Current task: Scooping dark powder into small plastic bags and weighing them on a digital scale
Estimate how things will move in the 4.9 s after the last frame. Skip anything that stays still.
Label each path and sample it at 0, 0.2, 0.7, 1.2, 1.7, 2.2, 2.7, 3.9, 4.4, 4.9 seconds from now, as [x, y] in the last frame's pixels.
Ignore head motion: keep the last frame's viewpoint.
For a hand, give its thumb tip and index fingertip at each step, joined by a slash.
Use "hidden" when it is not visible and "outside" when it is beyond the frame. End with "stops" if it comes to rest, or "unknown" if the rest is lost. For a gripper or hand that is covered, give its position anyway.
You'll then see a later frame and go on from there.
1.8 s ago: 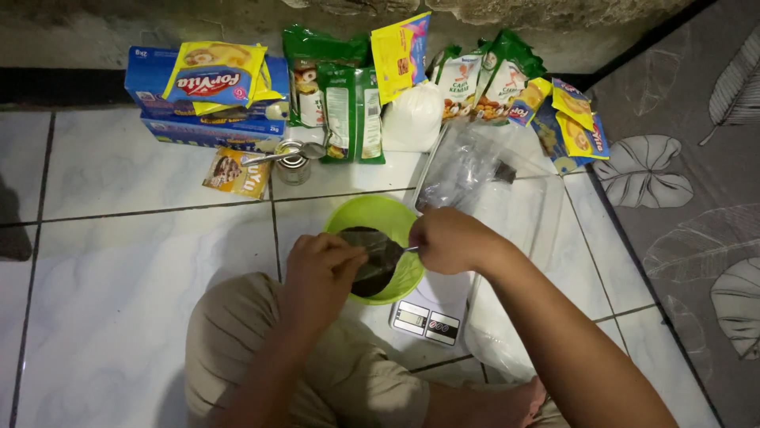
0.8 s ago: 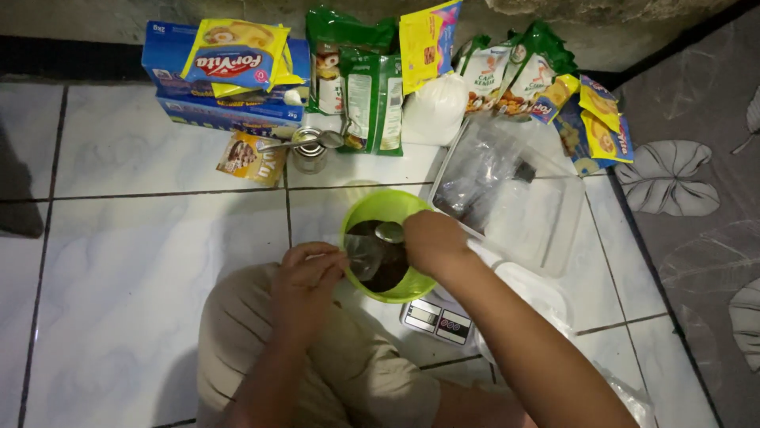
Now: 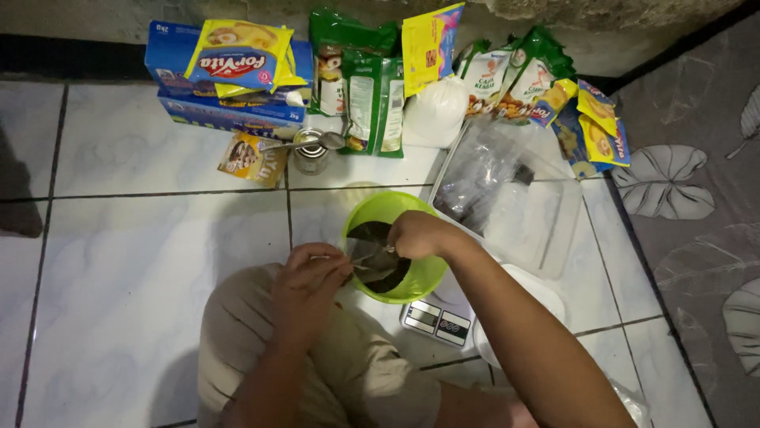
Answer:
metal scooping spoon: [388, 248] [396, 245] [451, 245] [433, 247] [445, 220] [391, 245] stops
small clear plastic bag: [367, 259] [369, 259] [377, 257] [389, 257] [370, 250] [387, 267] [474, 321] [522, 354] [463, 272] [464, 273]
left hand: [346, 263]/[346, 257] [349, 263]/[351, 257] [368, 260]/[369, 252] [384, 255]/[385, 250] [355, 253]/[356, 251] [380, 284]/[379, 279] [413, 312]/[410, 285] [460, 367]/[462, 385] [469, 403]/[464, 394] [465, 407]/[459, 398]
right hand: [400, 249]/[389, 252] [407, 247]/[399, 249] [472, 246]/[462, 245] [447, 248]/[445, 250] [471, 237]/[471, 242] [438, 244]/[413, 232] [513, 307]/[494, 289] [558, 343]/[542, 334] [486, 274]/[479, 268] [508, 276]/[500, 268]

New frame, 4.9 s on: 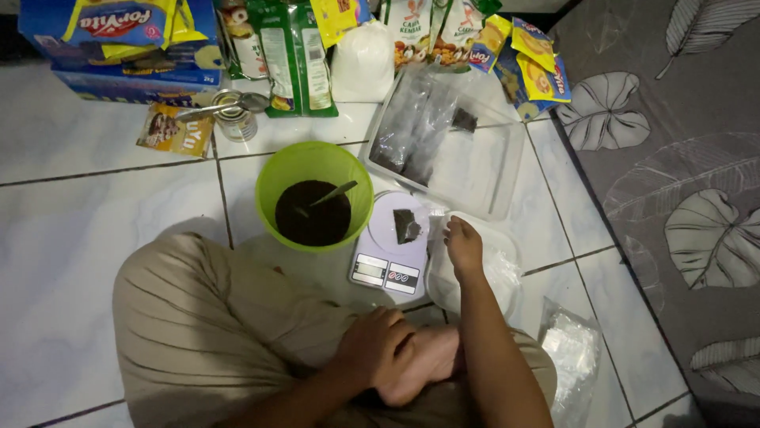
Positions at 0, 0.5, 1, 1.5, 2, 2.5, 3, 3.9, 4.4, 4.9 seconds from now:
small clear plastic bag: [414, 226] [416, 224] [415, 223] [402, 269] [379, 227] [370, 227] [361, 229] stops
left hand: [412, 347]/[406, 341] [413, 343]/[410, 337] [403, 345]/[412, 332] [402, 281]/[405, 262] [371, 247]/[384, 251] [363, 244]/[381, 258] [355, 247]/[372, 273] [356, 248]/[373, 272] [355, 249]/[371, 274] [355, 249]/[364, 234]
right hand: [455, 223]/[450, 217] [457, 221]/[453, 221] [435, 223]/[435, 224] [426, 260]/[419, 240] [382, 195]/[364, 197] [357, 190]/[341, 195] [358, 193]/[342, 194] [357, 193]/[343, 193] [361, 195]/[346, 192] [374, 215]/[357, 191]

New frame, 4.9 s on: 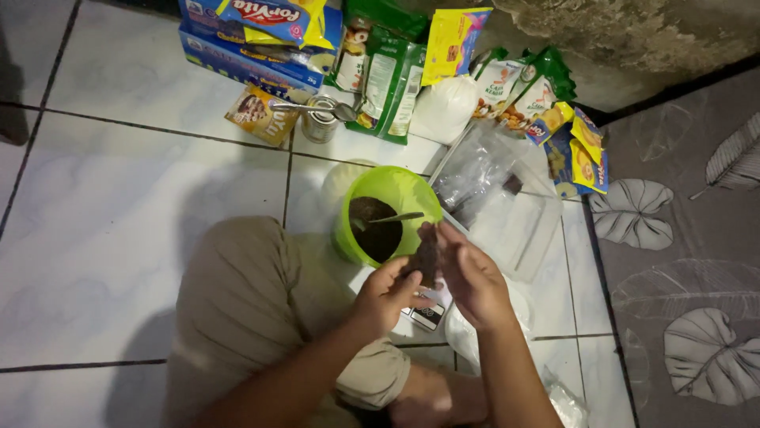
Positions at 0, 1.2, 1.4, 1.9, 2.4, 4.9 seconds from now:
small clear plastic bag: [427, 257] [452, 264] [451, 265] [452, 263] [452, 262] [515, 178]
left hand: [419, 274]/[425, 261] [442, 374]/[431, 370] stops
right hand: [459, 249]/[441, 222] [481, 260]/[472, 257] [488, 261]/[476, 263] [492, 262]/[482, 265] [492, 261]/[482, 265] [513, 199]/[511, 190]

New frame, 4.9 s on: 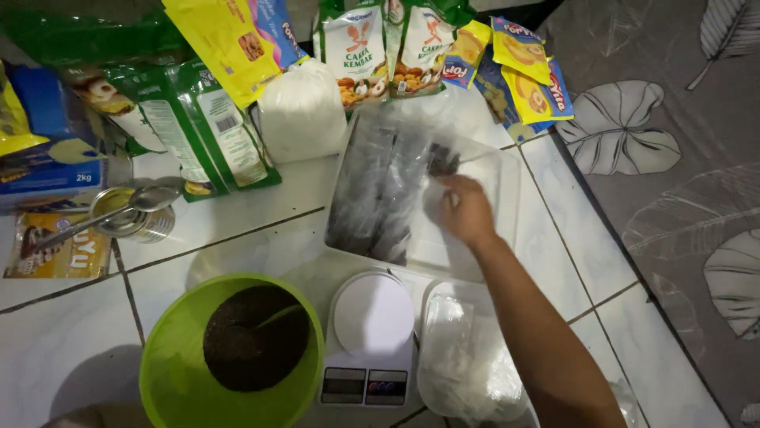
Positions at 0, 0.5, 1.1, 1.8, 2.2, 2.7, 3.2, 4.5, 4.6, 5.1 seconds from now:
small clear plastic bag: hidden hidden hidden hidden [505, 348] outside [362, 426] outside outside outside
right hand: [448, 192]/[441, 181] [442, 193]/[430, 180] [490, 339]/[502, 334] [504, 366]/[523, 334] [531, 363]/[543, 339] outside/[458, 416] [399, 417]/[408, 403] outside outside outside

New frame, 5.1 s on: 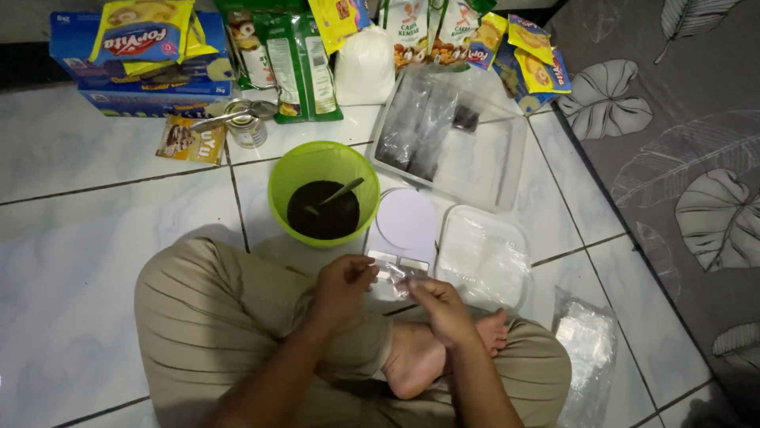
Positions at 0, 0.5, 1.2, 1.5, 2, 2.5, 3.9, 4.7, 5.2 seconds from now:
metal scooping spoon: [335, 195] [335, 195] [335, 195] [335, 195] [337, 192] [345, 190] [346, 198] [365, 189] [314, 177]
small clear plastic bag: [393, 276] [395, 269] [398, 284] [402, 263] [232, 206] [259, 211] [281, 200] [305, 192] [299, 190]
left hand: [376, 267]/[372, 259] [377, 266]/[368, 254] [392, 285]/[392, 287] [384, 273]/[386, 268] [239, 217]/[238, 215] [247, 206]/[243, 200] [262, 208]/[261, 201] [290, 193]/[290, 188] [280, 188]/[288, 188]
right hand: [410, 279]/[400, 283] [416, 270]/[402, 277] [407, 277]/[392, 284] [486, 271]/[442, 268] [348, 199]/[345, 197] [338, 183]/[351, 189] [354, 193]/[351, 196] [371, 182]/[371, 186] [339, 186]/[339, 191]

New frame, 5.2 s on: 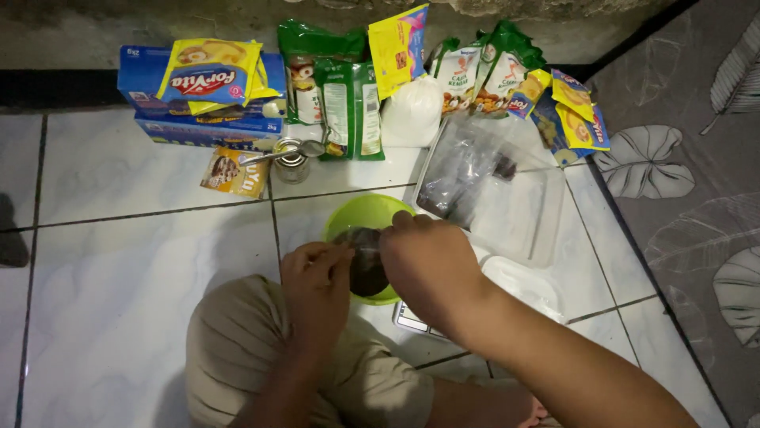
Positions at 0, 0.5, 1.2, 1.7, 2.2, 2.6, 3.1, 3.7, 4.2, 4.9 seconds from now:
metal scooping spoon: [376, 240] [410, 230] [371, 248] [392, 251] [426, 250] [396, 247] [422, 221] [378, 257] stops
small clear plastic bag: [361, 253] [349, 255] [342, 255] [350, 257] [357, 256] [364, 255] [349, 255] [408, 287] [479, 350] [470, 359]
left hand: [342, 249]/[350, 250] [322, 262]/[321, 257] [322, 257]/[320, 251] [328, 260]/[327, 255] [337, 260]/[337, 252] [348, 256]/[346, 250] [323, 257]/[324, 249] [389, 295]/[391, 292] [460, 341]/[455, 322] [448, 336]/[448, 360]
right hand: [404, 254]/[403, 258] [439, 244]/[422, 234] [373, 257]/[375, 257] [403, 248]/[400, 252] [446, 248]/[438, 246] [412, 245]/[410, 249] [446, 238]/[441, 239] [464, 283]/[417, 258] [516, 334]/[480, 319] [503, 363]/[492, 354]

